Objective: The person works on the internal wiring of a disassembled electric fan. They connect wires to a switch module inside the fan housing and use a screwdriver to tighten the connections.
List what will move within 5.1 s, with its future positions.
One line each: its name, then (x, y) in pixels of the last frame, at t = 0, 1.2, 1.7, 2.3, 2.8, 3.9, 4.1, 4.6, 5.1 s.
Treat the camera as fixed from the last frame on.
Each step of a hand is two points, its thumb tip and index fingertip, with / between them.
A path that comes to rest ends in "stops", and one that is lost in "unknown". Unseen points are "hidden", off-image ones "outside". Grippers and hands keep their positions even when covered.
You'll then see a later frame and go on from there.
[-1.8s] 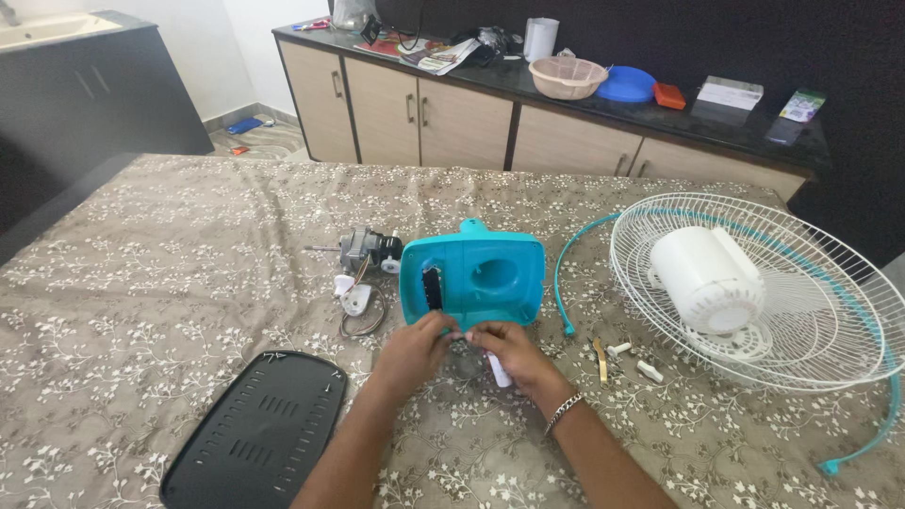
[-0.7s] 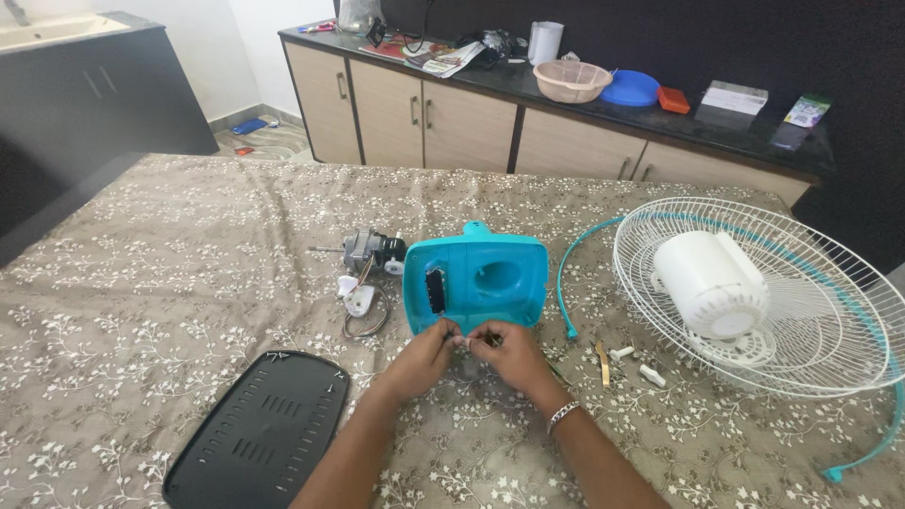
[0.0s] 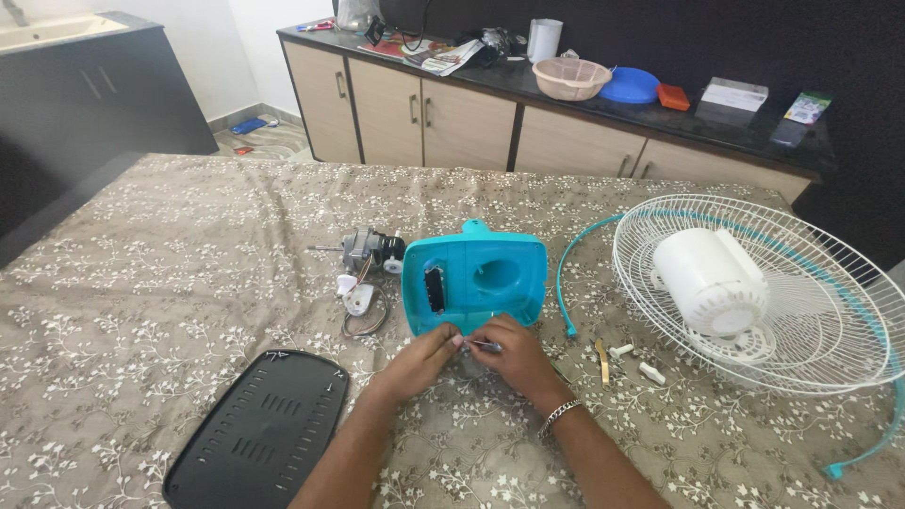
left hand: (458, 340)/(459, 346) (451, 341)/(454, 342) (447, 317)/(446, 313) (467, 342)/(470, 337) (438, 311)/(424, 304) (449, 323)/(447, 295) (450, 322)/(438, 290) (457, 334)/(454, 303) (484, 350)/(482, 323)
right hand: (469, 350)/(473, 339) (465, 347)/(466, 344) (488, 314)/(478, 318) (479, 333)/(494, 291) (497, 320)/(494, 316) (486, 325)/(484, 321) (489, 322)/(488, 318) stops

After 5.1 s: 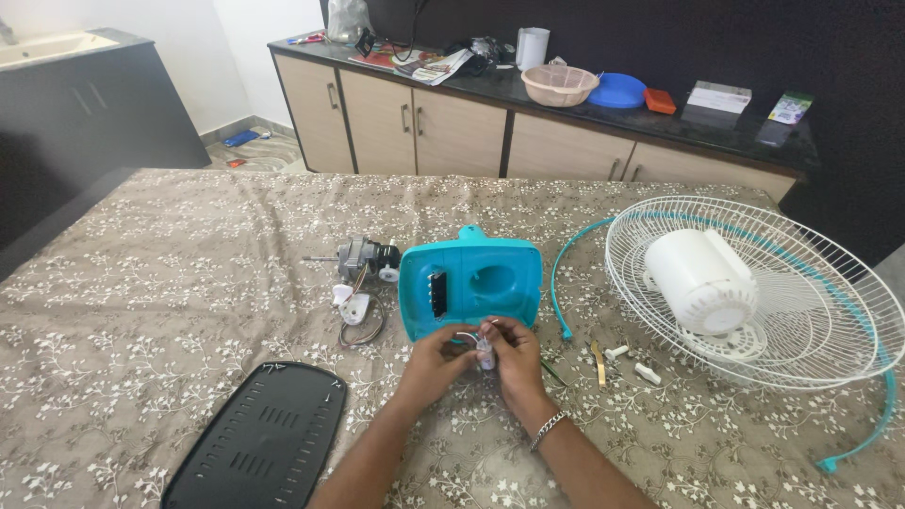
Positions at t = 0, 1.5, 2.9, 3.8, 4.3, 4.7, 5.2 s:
black push-button switch module: (438, 293) (435, 294) (429, 308) (436, 326) (474, 339) (469, 345) (468, 345)
left hand: (479, 356)/(476, 330) (448, 310)/(423, 280) (443, 317)/(420, 293) (440, 343)/(424, 305) (459, 344)/(445, 316) (452, 347)/(436, 317) (450, 342)/(433, 318)
right hand: (488, 325)/(486, 322) (464, 353)/(472, 333) (485, 346)/(493, 330) (475, 346)/(482, 317) stops

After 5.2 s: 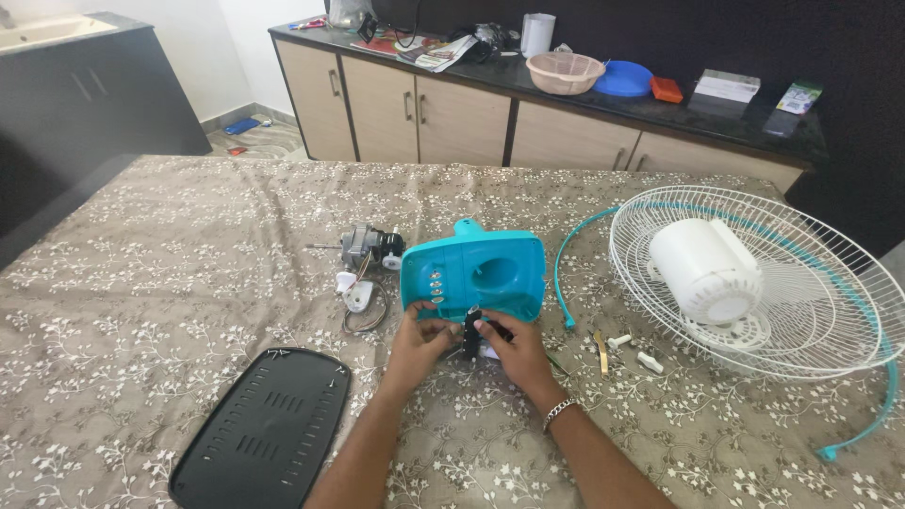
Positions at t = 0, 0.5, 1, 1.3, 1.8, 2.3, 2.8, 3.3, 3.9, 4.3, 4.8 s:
white cylindrical capacitor with wires: (488, 351) (488, 351) (488, 351) (488, 351) (485, 352) (487, 347) (518, 325) (508, 343) (497, 350) (491, 351) (489, 350)
black push-button switch module: (471, 332) (469, 335) (477, 313) (464, 315) (450, 314) (438, 309) (441, 315) (447, 326) (457, 324) (454, 333) (456, 333)
left hand: (452, 330)/(435, 305) (449, 334)/(432, 307) (471, 349)/(460, 318) (454, 330)/(445, 309) (443, 316)/(444, 295) (434, 313)/(428, 287) (437, 314)/(437, 288) (452, 323)/(454, 302) (463, 333)/(456, 307) (452, 328)/(454, 309) (454, 329)/(459, 307)
right hand: (478, 326)/(479, 315) (475, 329)/(475, 318) (499, 310)/(505, 308) (483, 325)/(489, 316) (460, 369)/(470, 317) (464, 355)/(474, 338) (498, 313)/(504, 312) (505, 305)/(490, 307) (484, 323)/(478, 318) (476, 330)/(472, 323) (478, 330)/(473, 322)

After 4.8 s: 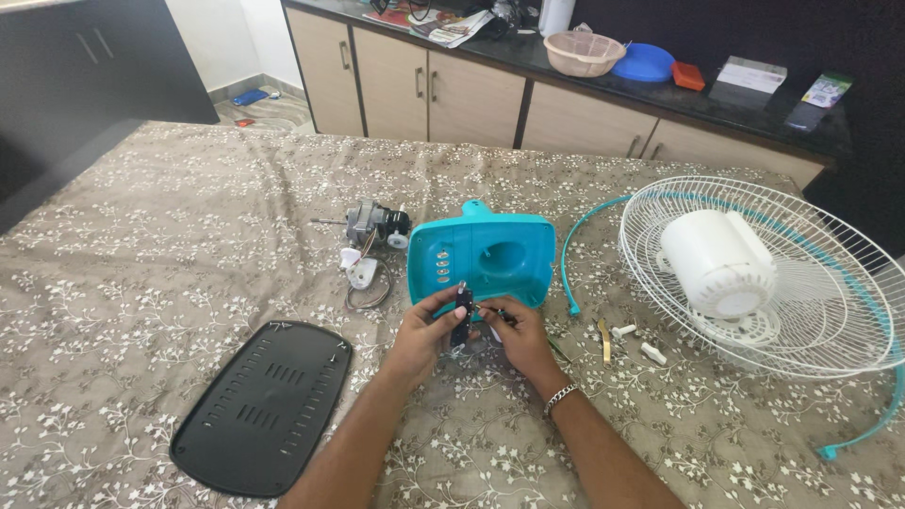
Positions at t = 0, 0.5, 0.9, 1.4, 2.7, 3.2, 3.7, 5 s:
left hand: (460, 311)/(465, 290) (464, 310)/(468, 289) (462, 309)/(467, 298) (464, 315)/(461, 301) (465, 315)/(456, 298) (461, 312)/(458, 292) (458, 340)/(465, 296) (463, 352)/(459, 291)

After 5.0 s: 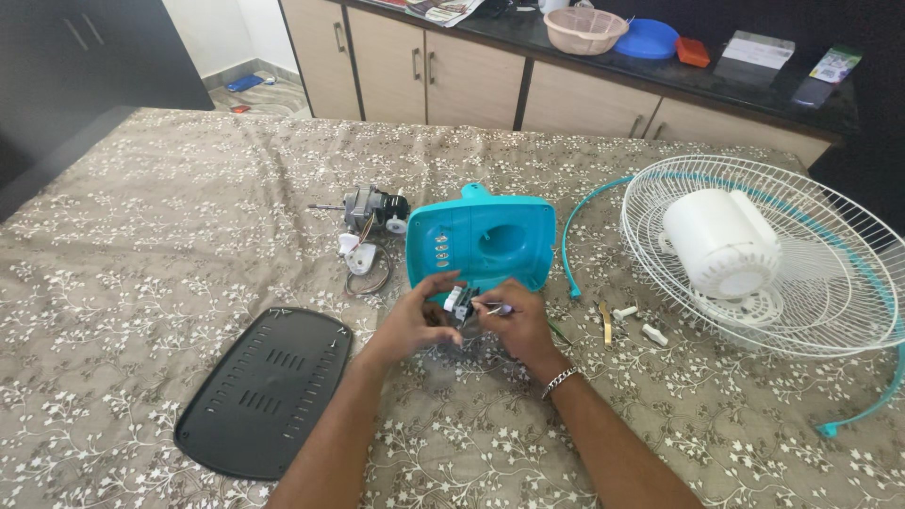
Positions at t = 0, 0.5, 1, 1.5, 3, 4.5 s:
left hand: (461, 337)/(456, 276) (457, 307)/(455, 281) (460, 306)/(461, 288) (449, 298)/(453, 288) (453, 301)/(458, 287) (444, 292)/(468, 289)

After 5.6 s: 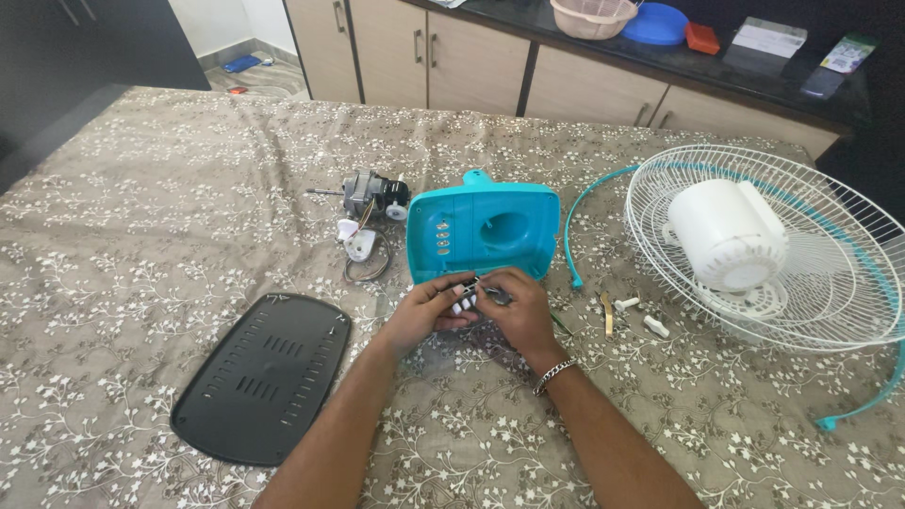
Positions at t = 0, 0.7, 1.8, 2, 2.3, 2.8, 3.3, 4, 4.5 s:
black push-button switch module: (465, 293) (462, 291) (464, 289) (465, 289) (464, 288) (465, 286) (460, 280) (461, 276) (467, 275)
left hand: (456, 289)/(472, 277) (462, 293)/(472, 276) (459, 285)/(468, 275) (458, 287)/(469, 276) (461, 288)/(469, 277) (457, 284)/(468, 273) (459, 283)/(467, 274) (468, 291)/(461, 258) (470, 295)/(462, 266)
right hand: (478, 295)/(484, 284) (477, 292)/(480, 282) (478, 290)/(482, 282) (478, 291)/(481, 282) (480, 289)/(481, 279) (477, 289)/(487, 274) (483, 284)/(487, 277) stops

